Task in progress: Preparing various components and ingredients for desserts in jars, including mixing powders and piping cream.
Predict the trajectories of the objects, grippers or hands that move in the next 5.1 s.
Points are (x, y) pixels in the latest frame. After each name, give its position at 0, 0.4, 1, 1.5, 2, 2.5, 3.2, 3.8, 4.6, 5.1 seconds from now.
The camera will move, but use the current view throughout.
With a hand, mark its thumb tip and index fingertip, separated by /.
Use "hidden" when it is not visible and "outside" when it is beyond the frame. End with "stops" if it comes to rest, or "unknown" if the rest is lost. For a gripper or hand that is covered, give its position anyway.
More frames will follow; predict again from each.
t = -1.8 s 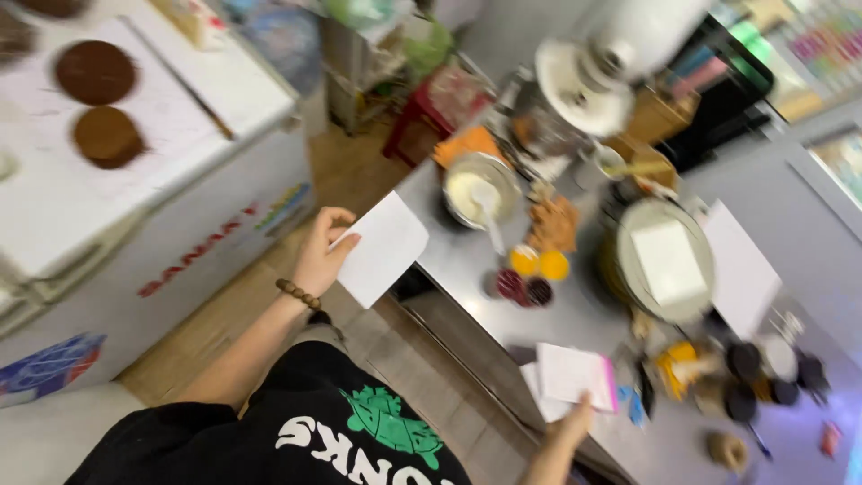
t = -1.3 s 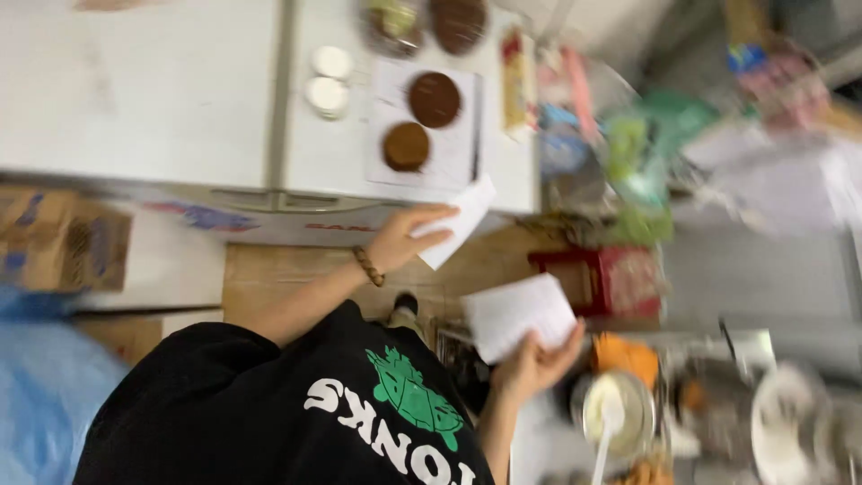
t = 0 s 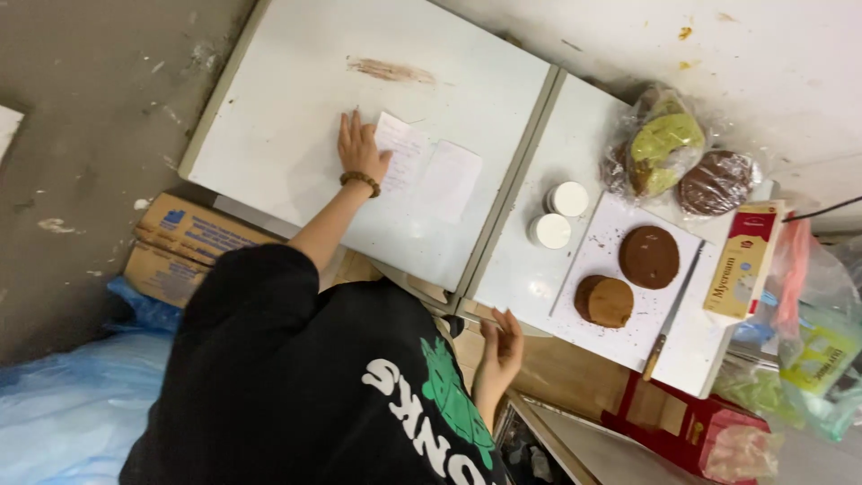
handwritten receipt sheet: (399, 151) (405, 146) (519, 226) (590, 369) (603, 399) outside hidden hidden hidden hidden
left hand: (389, 151)/(373, 127) (393, 141)/(388, 142) (494, 212)/(493, 220) (579, 348)/(579, 350) (597, 393)/(580, 385) outside outside outside outside (490, 402)/(498, 374)
right hand: (487, 326)/(500, 308) (500, 332)/(509, 316) (507, 323)/(516, 309) (609, 390)/(624, 390) (592, 418)/(608, 409) outside unknown

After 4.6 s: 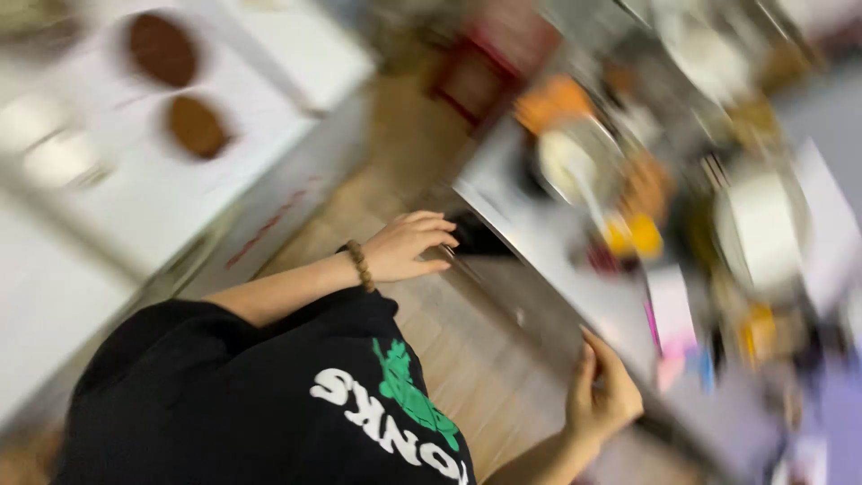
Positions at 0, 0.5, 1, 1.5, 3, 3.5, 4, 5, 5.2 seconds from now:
small cream-filled dessert jar: (65, 159) (65, 159) (65, 159) outside outside stops
orange canister of green powder: outside outside outside outside outside outside outside outside (123, 479)
round translucent plastic lid: outside outside outside outside outside outside outside outside (10, 471)
left hand: (444, 268)/(452, 245) (263, 185)/(245, 162) (193, 178)/(153, 172) (202, 120)/(117, 119) outside unknown
right hand: (592, 342)/(594, 332) (514, 233)/(519, 226) (464, 187)/(466, 179) (430, 178)/(431, 170) outside unknown

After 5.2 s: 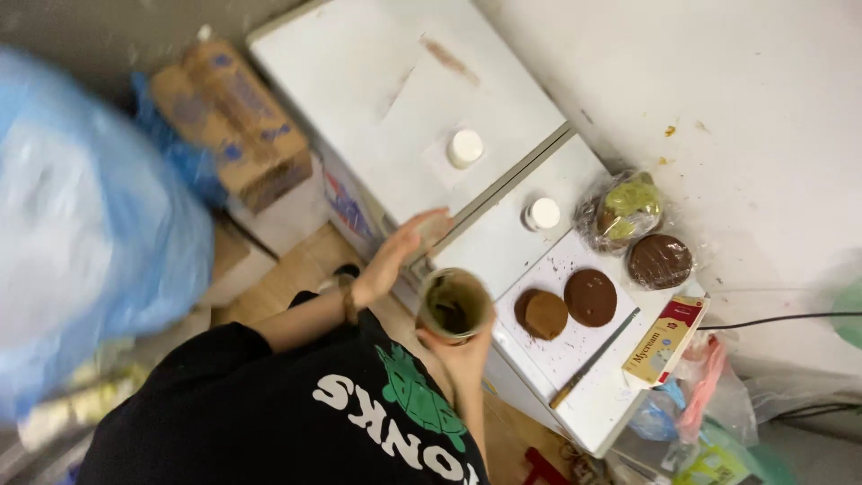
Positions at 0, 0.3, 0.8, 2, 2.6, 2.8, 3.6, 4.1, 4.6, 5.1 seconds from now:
small pale paper slip: (448, 160) (448, 160) (448, 160) (448, 160) (448, 160) (448, 160) (448, 160) (448, 160) (497, 162) (507, 145)
small cream-filled dessert jar: (465, 148) (465, 148) (465, 148) (465, 148) (465, 148) (465, 148) (414, 120) (469, 203) (502, 185) (502, 185)
orange canister of green powder: (454, 306) (486, 275) (473, 267) (464, 241) (465, 250) (461, 247) (480, 278) (468, 239) stops
round translucent plastic lid: (431, 232) (389, 183) (354, 201) (368, 160) stops
left hand: (416, 234)/(439, 214) (401, 199)/(399, 159) (358, 223)/(371, 183) (470, 225)/(482, 220) (439, 179)/(447, 175) (386, 162)/(396, 136) (393, 185)/(401, 116) (447, 248)/(476, 203) (450, 224)/(477, 201) (471, 160)/(496, 147)
right hand: (415, 333)/(468, 291) (459, 276)/(513, 272) (483, 272)/(494, 267) (464, 236)/(471, 234) (454, 270)/(501, 246) (437, 258)/(508, 240) (457, 272)/(536, 280) (430, 303)/(473, 304) (430, 314)/(460, 310) (408, 320)/(431, 318)

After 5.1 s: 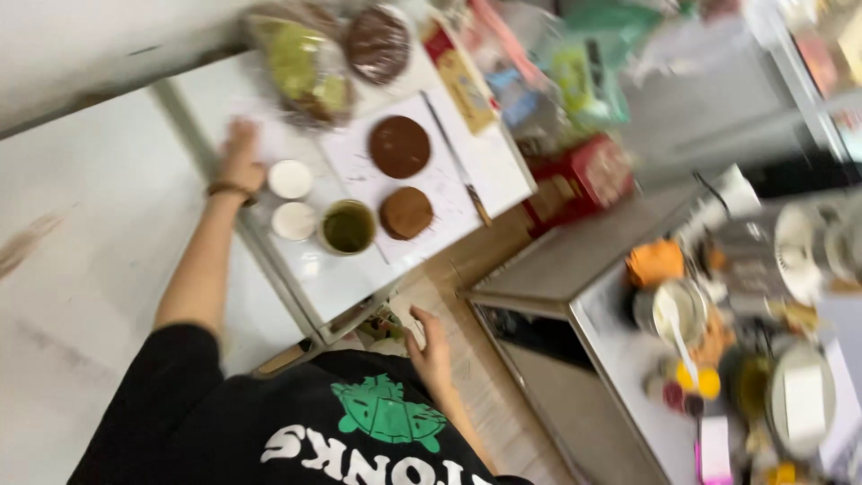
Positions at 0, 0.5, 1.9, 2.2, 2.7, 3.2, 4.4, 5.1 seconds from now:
small pale paper slip: (259, 135) (310, 144) stops
round translucent plastic lid: (218, 391) (218, 391) (218, 391) (218, 391) (218, 391) (218, 391) (218, 391) (309, 431)
white spatula: (676, 334) (676, 334) (848, 353) (824, 329) (822, 365) (708, 336) (740, 369) hidden
left hand: (264, 161)/(257, 123) (275, 305)/(270, 279) (504, 309)/(515, 295) (513, 309)/(526, 297) (505, 311)/(517, 300) (495, 312)/(506, 300) (346, 358)/(304, 322) (344, 404)/(310, 375)
right hand: (411, 332)/(419, 310) (637, 387)/(677, 383) (850, 386)/(839, 384) (791, 367)/(797, 352) (781, 416)/(786, 405) (658, 382)/(668, 368) (542, 340)/(542, 331) (386, 392)/(375, 382)

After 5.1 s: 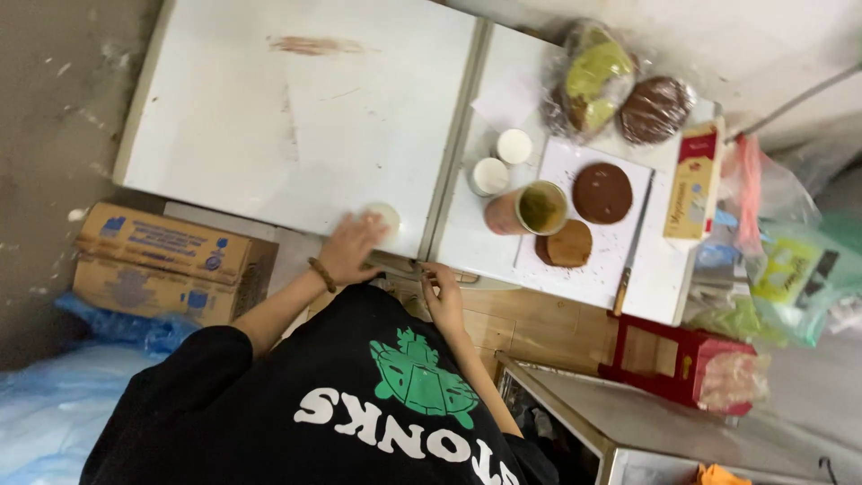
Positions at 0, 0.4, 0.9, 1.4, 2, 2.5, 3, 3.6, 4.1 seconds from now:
small cream-filled dessert jar: (513, 147) (513, 147) (513, 147) (513, 147) (513, 147) (513, 147) (513, 147) (513, 147) (410, 85)
round translucent plastic lid: (379, 221) (376, 245) (360, 178) stops
white chest freezer lid: (296, 115) (296, 115) (296, 115) outside outside stops
piping bag of white cream: hidden hidden hidden hidden hidden (310, 89) (302, 88) (453, 141) (594, 221)
left hand: (383, 266)/(381, 220) (386, 269)/(392, 221) (347, 234)/(338, 212) (308, 52)/(271, 62) (163, 67)/(109, 37) (304, 291)/(302, 274) unknown
right hand: (426, 280)/(426, 264) (401, 272)/(408, 257) (434, 276)/(435, 271) (420, 227)/(415, 213) (335, 206)/(329, 197) (304, 109)/(309, 110) (308, 75)/(299, 68) (544, 150)/(499, 143) (627, 262)/(673, 215)

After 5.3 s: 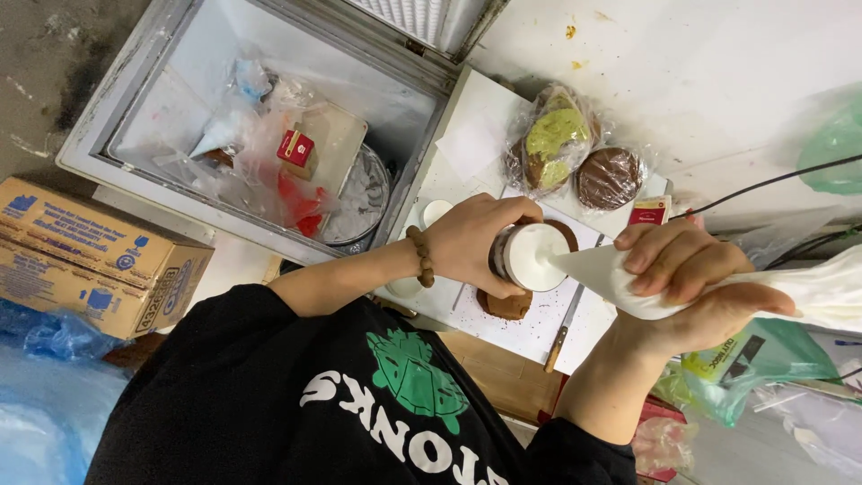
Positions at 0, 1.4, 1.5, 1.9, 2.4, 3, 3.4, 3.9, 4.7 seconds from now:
small cream-filled dessert jar: (436, 213) (436, 213) (436, 213) (439, 207) (476, 222) (487, 241) (483, 237) (462, 193) (473, 196)
small cream-filled dessert jar: (533, 256) (483, 170) (480, 165) (461, 169) stops
piping bag of white cream: (646, 280) (696, 354) (692, 346) (641, 292) (591, 263) (575, 256) (571, 251) (629, 302) (427, 222)
left hand: (518, 295)/(538, 224) (474, 196)/(484, 158) (464, 189)/(476, 148) (441, 230)/(445, 181) (473, 249)/(478, 188) (481, 277)/(496, 209) (479, 272)/(490, 204) (467, 232)/(461, 168) (370, 174)/(354, 134)
right hand: (802, 311)/(675, 298) (822, 421)/(734, 377) (812, 411)/(725, 372) (740, 318)/(668, 303) (691, 281)/(619, 274) (671, 266)/(594, 273) (667, 259)/(590, 267) (758, 347)/(668, 324) (416, 210)/(411, 203)

